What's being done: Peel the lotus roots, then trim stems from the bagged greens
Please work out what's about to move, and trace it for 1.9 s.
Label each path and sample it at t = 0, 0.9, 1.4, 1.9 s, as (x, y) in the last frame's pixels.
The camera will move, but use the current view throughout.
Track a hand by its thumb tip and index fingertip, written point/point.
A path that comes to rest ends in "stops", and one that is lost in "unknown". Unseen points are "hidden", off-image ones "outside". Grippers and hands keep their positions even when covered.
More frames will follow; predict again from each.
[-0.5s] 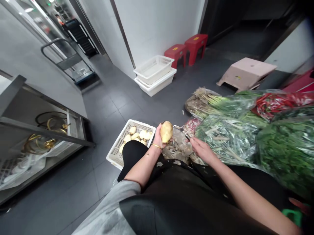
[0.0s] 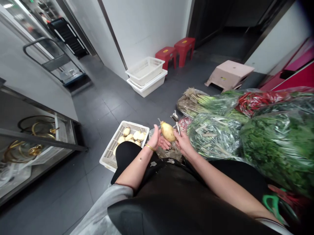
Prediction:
long oval lotus root: (168, 132) (151, 129) (150, 125) (151, 126)
metal vegetable peeler: (177, 123) (176, 147) (178, 146) (176, 154)
left hand: (159, 125)/(171, 131) (143, 121)/(150, 123) (142, 119)/(149, 120) (145, 117)/(150, 119)
right hand: (172, 131)/(172, 131) (178, 149)/(176, 149) (180, 150)/(178, 150) (179, 153)/(178, 151)

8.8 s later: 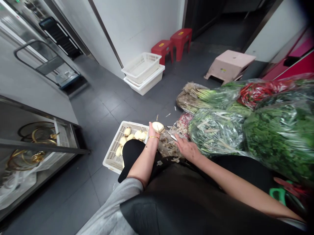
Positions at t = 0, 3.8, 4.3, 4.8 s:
metal vegetable peeler: (171, 135) (178, 142) (183, 145) (184, 153)
right hand: (178, 146)/(177, 137) (182, 149)/(177, 139) (189, 155)/(183, 144) (190, 157)/(185, 149)

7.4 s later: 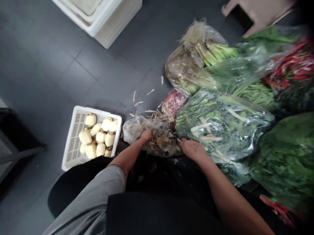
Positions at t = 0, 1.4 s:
short round lotus root: (162, 141) (153, 141)
metal vegetable peeler: (179, 140) (184, 159)
left hand: (157, 134)/(157, 136) (157, 142)/(147, 127)
right hand: (181, 144)/(183, 144) (184, 162)/(184, 159)

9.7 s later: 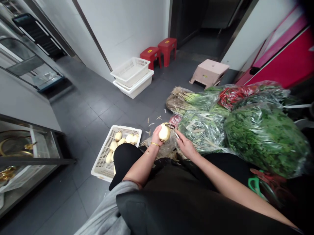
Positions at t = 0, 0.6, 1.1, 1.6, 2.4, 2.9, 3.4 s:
metal vegetable peeler: (173, 130) (172, 135) (172, 139) (175, 137) (175, 147) (172, 131) (169, 141)
right hand: (176, 134)/(174, 126) (175, 145)/(172, 135) (175, 144)/(171, 135) (176, 143)/(173, 133) (178, 147)/(173, 139) (175, 145)/(173, 135) (177, 149)/(169, 139)

